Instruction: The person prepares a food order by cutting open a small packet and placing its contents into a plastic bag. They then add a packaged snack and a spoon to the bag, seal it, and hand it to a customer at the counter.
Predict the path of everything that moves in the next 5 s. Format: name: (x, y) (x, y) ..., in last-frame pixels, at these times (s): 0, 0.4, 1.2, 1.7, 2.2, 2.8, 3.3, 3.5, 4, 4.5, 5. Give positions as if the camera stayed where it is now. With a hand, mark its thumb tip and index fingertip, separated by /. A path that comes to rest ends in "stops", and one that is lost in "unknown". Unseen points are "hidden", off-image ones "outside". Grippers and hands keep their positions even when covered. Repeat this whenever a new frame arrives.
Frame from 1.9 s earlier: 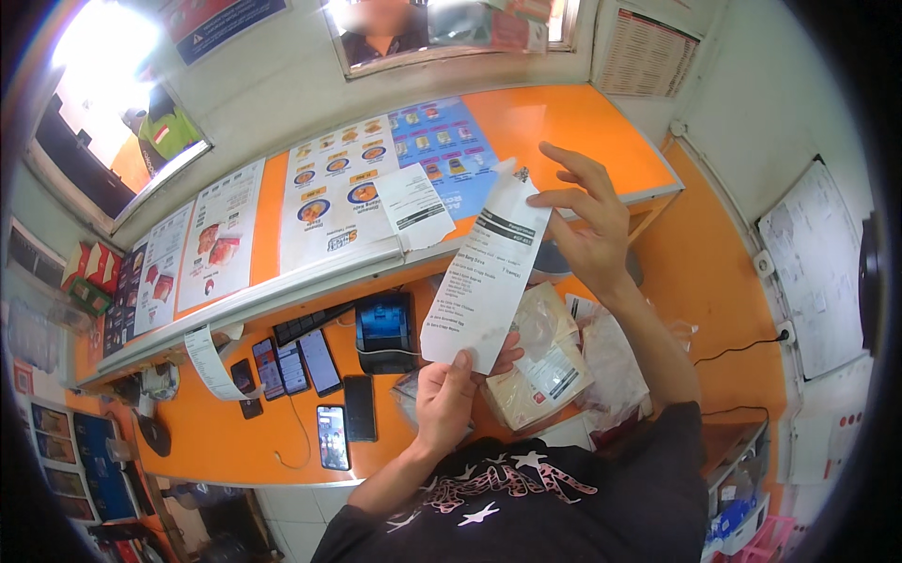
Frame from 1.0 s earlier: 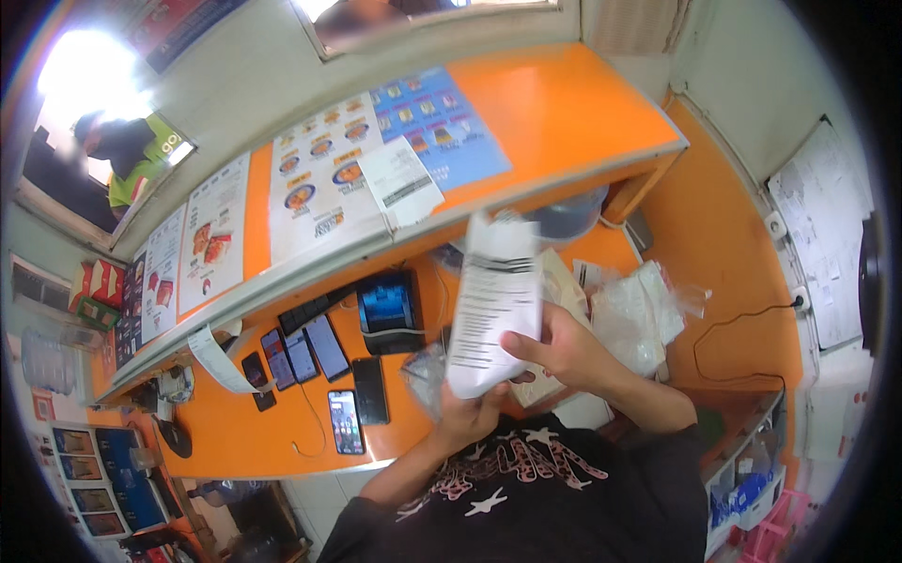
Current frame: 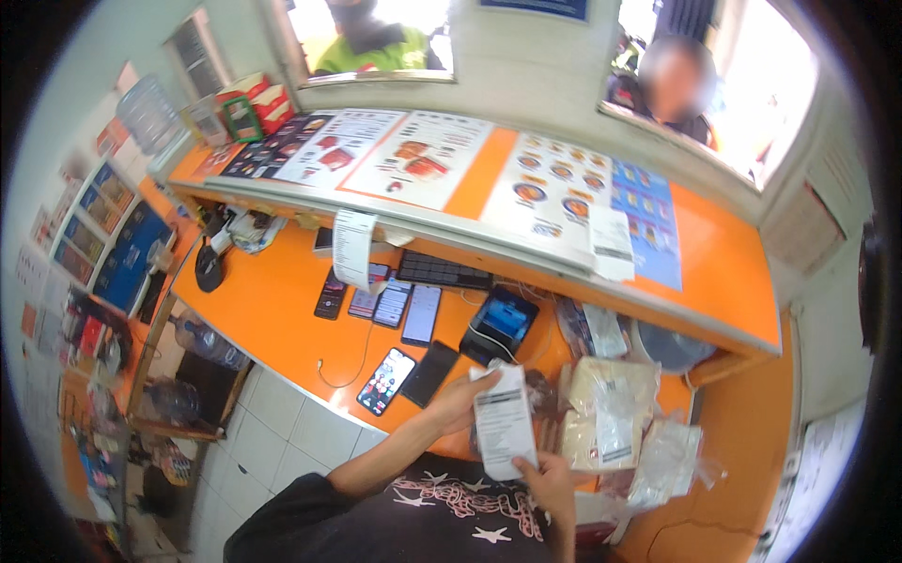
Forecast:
long white order receipt: (503, 421) (441, 429) (397, 455) (417, 463) (408, 528) outside outside outside hidden hidden hidden
left hand: (498, 374)/(515, 380) (413, 384)/(437, 393) (400, 429)/(406, 437) (415, 423)/(428, 425) (416, 516)/(412, 513) outside outside outside unknown
right hand: (517, 461)/(517, 459) (460, 458)/(467, 455) (420, 467)/(429, 464) (443, 479)/(448, 478) (408, 547)/(410, 546) outside outside outside unknown

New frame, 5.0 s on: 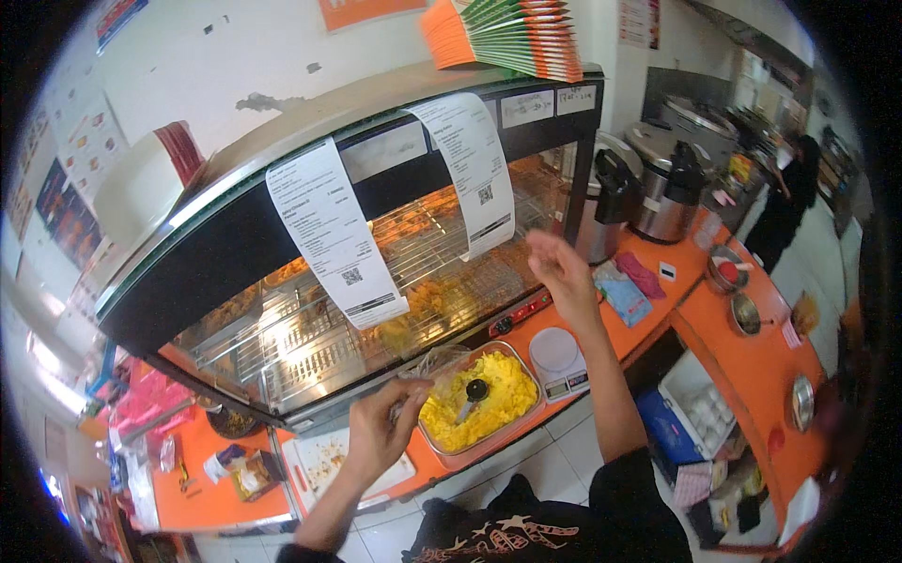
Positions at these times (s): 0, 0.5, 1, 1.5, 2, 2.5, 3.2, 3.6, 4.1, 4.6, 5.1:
white order slip with black bands: (489, 229) (495, 219) (502, 245) (531, 219) (486, 223) (475, 249) (516, 321) (388, 459) outside hidden hidden
left hand: (430, 397)/(429, 388) (530, 253)/(513, 237) (508, 204)/(498, 192) (513, 191)/(501, 180) (486, 122)/(452, 81) (465, 129)/(426, 91) (488, 147)/(428, 82) (359, 461)/(360, 451) outside unknown
right hand: (534, 261)/(535, 238) (513, 214)/(505, 207) (514, 213)/(509, 207) (516, 206)/(513, 199) (502, 207)/(498, 206) (470, 233)/(477, 232) (510, 326)/(498, 319) (377, 460)/(365, 439) outside unknown

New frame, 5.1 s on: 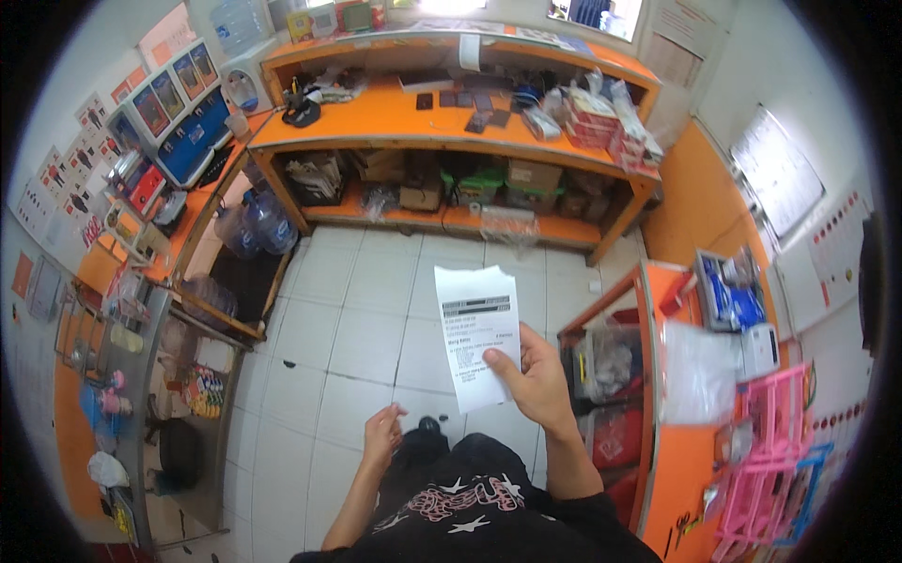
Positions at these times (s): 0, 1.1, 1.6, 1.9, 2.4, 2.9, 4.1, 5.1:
white order slip with black bands: (478, 335) (460, 44) (435, 31) stops
left hand: (393, 404)/(406, 413) (398, 114)/(398, 125) (403, 106)/(397, 113) (404, 106)/(396, 115) (401, 110)/(396, 117) (400, 105)/(397, 111) (386, 137)/(384, 147) (368, 147)/(366, 149)
right hand: (490, 354)/(483, 333) (465, 39)/(464, 42) (440, 27)/(439, 28) (440, 26)/(440, 27) (440, 27)/(441, 27) (440, 29)/(443, 28) (445, 28)/(445, 29) (447, 28)/(447, 26)

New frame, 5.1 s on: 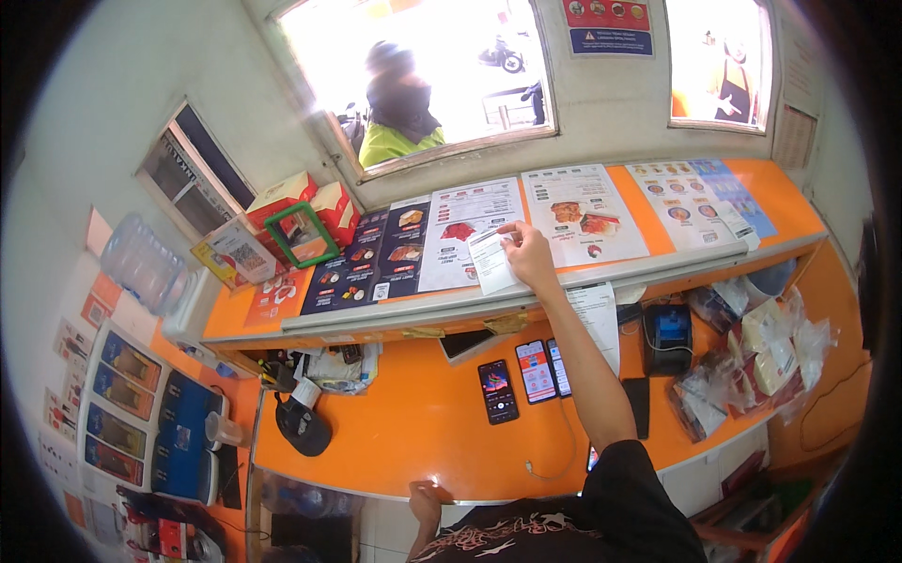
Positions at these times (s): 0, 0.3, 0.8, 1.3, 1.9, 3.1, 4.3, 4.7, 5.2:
long white order receipt: hidden hidden (387, 498) hidden hidden hidden (395, 477) (394, 478) (573, 488)
white order slip with black bands: (495, 260) (496, 262) (500, 260) (504, 258) (509, 256) (509, 258) (480, 205) (457, 183) hidden
left hand: (428, 484)/(426, 484) (417, 485)/(411, 481) (378, 495)/(397, 507) (379, 487)/(372, 484) (400, 478)/(393, 474) (397, 468)/(392, 469) (396, 469)/(390, 469) (394, 468)/(390, 469) (575, 492)/(571, 493)
right hand: (505, 241)/(502, 232) (506, 243)/(504, 234) (511, 242)/(509, 231) (512, 244)/(514, 218) (517, 247)/(520, 227) (519, 247)/(519, 236) (490, 196)/(496, 191) (476, 205)/(485, 194) (586, 529)/(596, 522)

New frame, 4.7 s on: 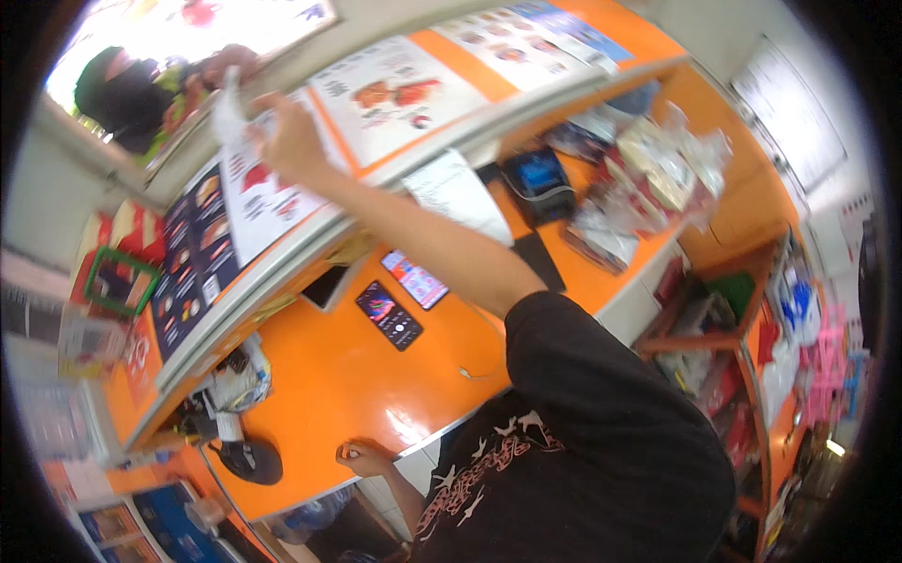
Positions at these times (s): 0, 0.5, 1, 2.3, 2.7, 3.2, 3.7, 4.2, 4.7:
long white order receipt: (352, 453) (521, 374) (629, 372) (786, 453) (792, 457) stops
short receipt with QR code: hidden hidden (788, 486) (788, 486) (786, 484) (768, 479) (766, 481) (774, 479) (775, 478)
black pen: hidden hidden hidden (782, 454) (782, 454) (782, 454) (782, 454) (785, 453) (781, 488)
left hand: (345, 443)/(342, 446) (524, 376)/(521, 378) (630, 356)/(623, 367) (782, 453)/(787, 446) (787, 456)/(793, 451) (780, 466)/(783, 461) (763, 480)/(766, 470) (769, 484)/(775, 470) (768, 486)/(777, 469)
right hand: (260, 133)/(267, 115) (556, 401)/(560, 389) (628, 464)/(624, 463) (717, 512)/(712, 513) (788, 489)/(784, 492) (757, 490)/(754, 491) (776, 468)/(780, 462) (778, 462)/(779, 460) (778, 489)/(777, 486)

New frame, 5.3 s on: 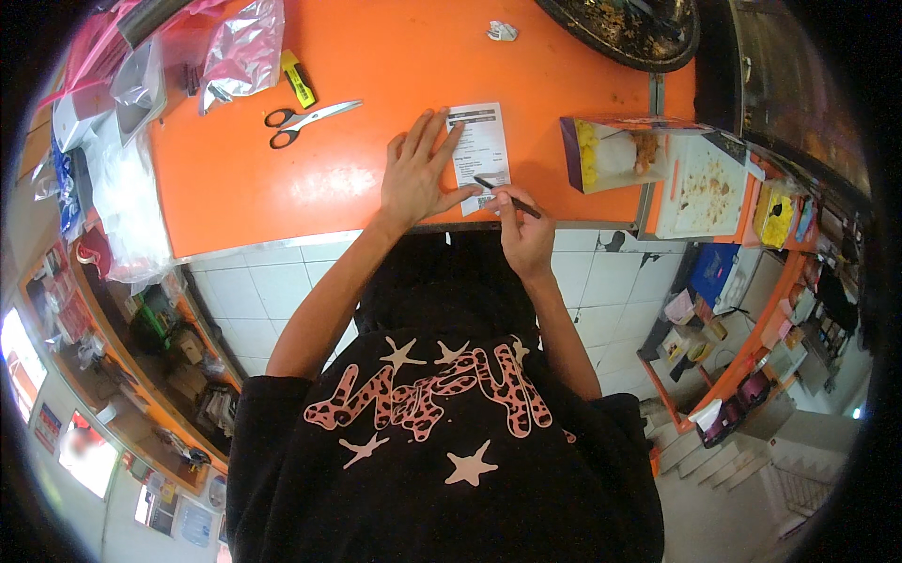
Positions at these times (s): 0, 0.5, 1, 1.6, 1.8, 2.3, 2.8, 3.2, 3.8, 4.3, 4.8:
black pen: (507, 197) (507, 186) (518, 137) stops
black-handled scissors: (303, 122) (303, 122) (303, 122) (303, 122) (303, 122) (303, 122) (297, 136) (371, 156) (335, 170) (316, 201) (313, 169)
small dark sauce packets: hidden hidden hidden hidden hidden hidden (140, 4) (125, 17) (199, 92) (215, 158) (222, 161)
right hand: (502, 196)/(495, 191) (504, 181)/(498, 181) (535, 174)/(524, 169) (531, 220)/(534, 206) (547, 223)/(545, 213) (497, 188)/(487, 173) (291, 181)/(287, 170) (365, 180)/(369, 170) (384, 188)/(384, 179) (370, 198)/(357, 175) (337, 175)/(347, 135)

